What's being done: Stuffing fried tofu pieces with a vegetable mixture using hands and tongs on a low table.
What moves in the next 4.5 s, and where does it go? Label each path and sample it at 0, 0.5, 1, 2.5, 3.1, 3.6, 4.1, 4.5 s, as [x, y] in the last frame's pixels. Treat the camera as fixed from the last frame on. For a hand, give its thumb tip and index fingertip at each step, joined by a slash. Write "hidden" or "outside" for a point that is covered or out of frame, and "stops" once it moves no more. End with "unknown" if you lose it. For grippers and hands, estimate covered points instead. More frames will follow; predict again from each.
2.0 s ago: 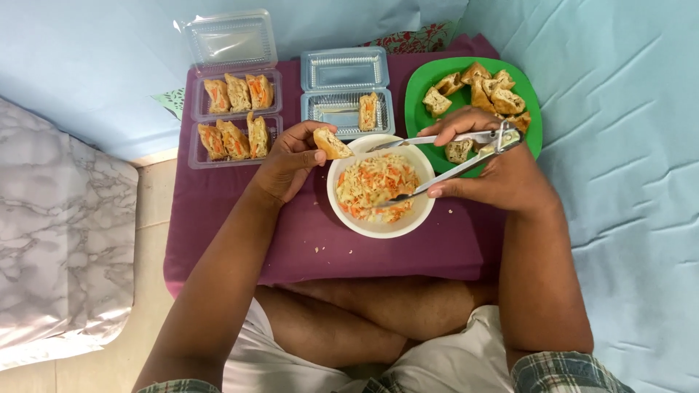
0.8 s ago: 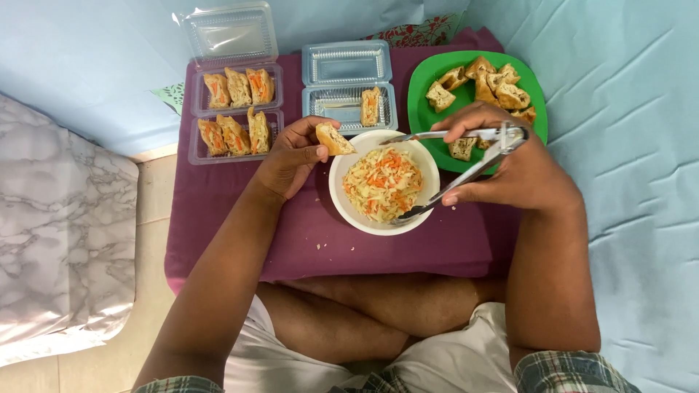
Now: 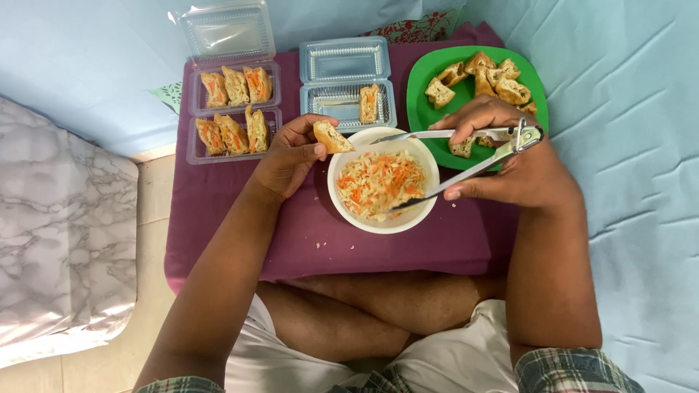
metal tongs: [464, 154] [476, 151] [470, 155] [446, 157] [443, 159] [461, 161] [454, 160] [453, 157]
right hand: [448, 199]/[459, 145] [451, 184]/[470, 149] [440, 181]/[458, 159] [429, 185]/[441, 161] [417, 180]/[432, 162] [447, 203]/[454, 152] [437, 205]/[445, 149] [430, 181]/[450, 157]

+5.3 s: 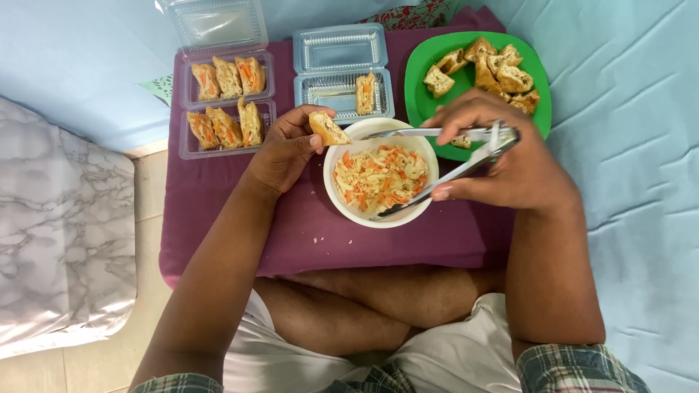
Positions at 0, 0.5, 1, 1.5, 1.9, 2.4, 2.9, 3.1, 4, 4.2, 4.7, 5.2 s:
metal tongs: [450, 154] [458, 145] [447, 149] [425, 158] [452, 157] [439, 160] [432, 165] [438, 161] [438, 162] [470, 144] [481, 139] [492, 135]
right hand: [432, 195]/[442, 145] [434, 172]/[457, 144] [422, 172]/[442, 151] [404, 183]/[420, 166] [433, 190]/[453, 160] [414, 187]/[436, 168] [414, 194]/[429, 173] [418, 189]/[437, 166] [418, 190]/[435, 164] [446, 179]/[470, 141] [455, 166]/[481, 144] [466, 163]/[500, 132]

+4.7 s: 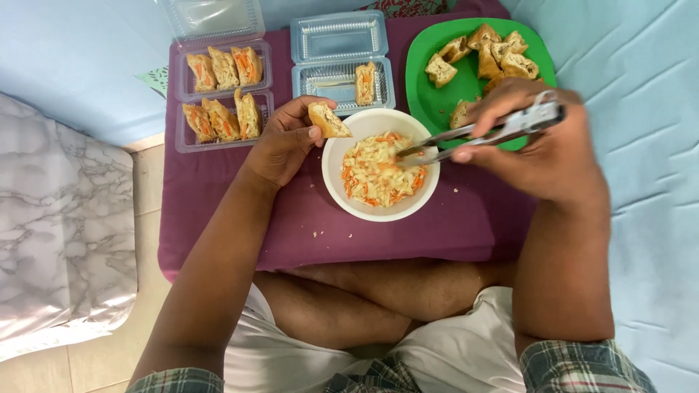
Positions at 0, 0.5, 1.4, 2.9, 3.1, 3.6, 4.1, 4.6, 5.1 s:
metal tongs: [483, 133] [493, 129] [458, 146] [461, 141] [463, 140] [453, 156] [457, 148] [459, 145] [458, 140]
right hand: [455, 161]/[483, 137] [467, 157]/[502, 125] [430, 175]/[457, 151] [442, 172]/[467, 138] [447, 171]/[470, 140] [434, 185]/[456, 161] [438, 174]/[462, 155] [438, 169]/[459, 152] [436, 161]/[462, 141]

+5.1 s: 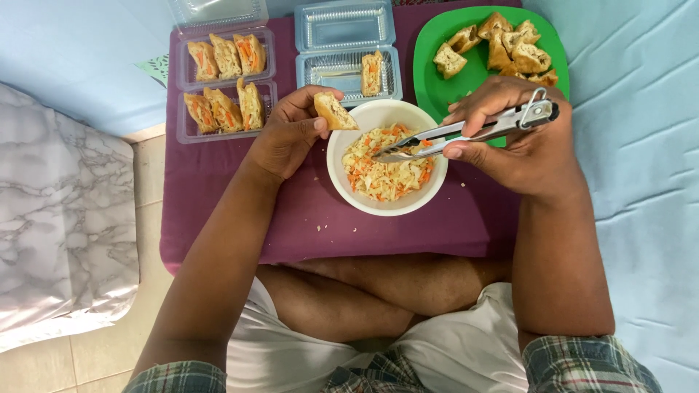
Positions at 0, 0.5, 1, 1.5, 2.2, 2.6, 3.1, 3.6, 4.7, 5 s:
fried tofu piece: [334, 111] [333, 111] [334, 111] [324, 112] [333, 126] [318, 108] stops
metal tongs: [467, 132] [470, 128] [466, 129] [468, 122] [465, 123] [470, 117] [446, 144] [445, 137] [444, 137] [437, 137]
left hand: [325, 128]/[336, 95] [324, 129]/[335, 96] [325, 128]/[335, 94] [313, 123]/[329, 96] [324, 138]/[337, 110] [308, 119]/[323, 93] stops
right hand: [444, 154]/[472, 133] [450, 157]/[477, 129] [446, 153]/[472, 133] [448, 151]/[477, 120] [447, 144]/[479, 119] [452, 141]/[482, 114] [426, 173]/[446, 150] [428, 164]/[447, 144] [425, 165]/[445, 141] [420, 162]/[439, 141]

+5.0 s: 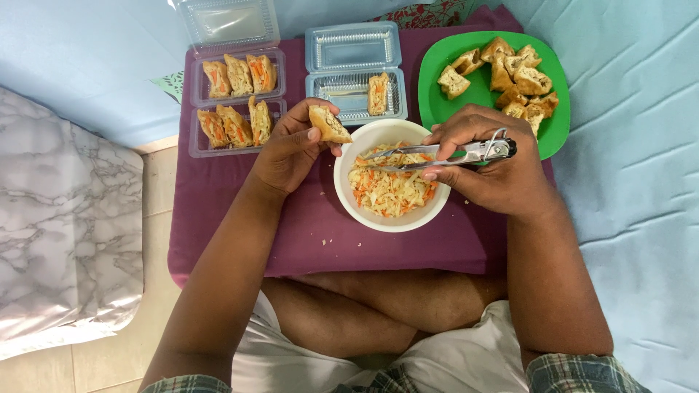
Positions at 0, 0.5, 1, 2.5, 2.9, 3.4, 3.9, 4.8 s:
metal tongs: [441, 155] [463, 149] [463, 148] [505, 126] [486, 133] [496, 155] [499, 140] [507, 135]
right hand: [424, 179]/[443, 160] [444, 170]/[466, 154] [445, 167]/[471, 150] [483, 146]/[519, 116] [456, 146]/[488, 123] [465, 182]/[495, 149] [466, 162]/[506, 129] [478, 159]/[516, 129]

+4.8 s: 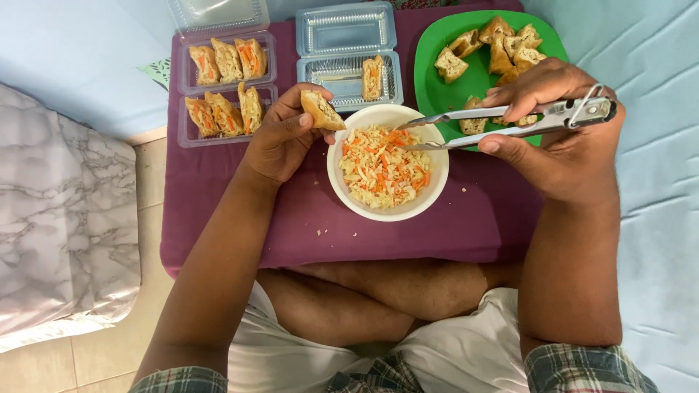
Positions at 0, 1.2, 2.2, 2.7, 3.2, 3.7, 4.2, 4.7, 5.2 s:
metal tongs: [508, 122] [474, 131] [466, 138] [466, 136] [470, 136] [499, 125] [468, 138] [496, 128] [468, 135]
right hand: [478, 147]/[517, 115] [443, 150]/[474, 130] [441, 163]/[471, 140] [440, 159]/[472, 137] [446, 157]/[479, 132] [470, 154]/[509, 117] [446, 165]/[470, 139] [469, 156]/[506, 121] [446, 164]/[474, 137]

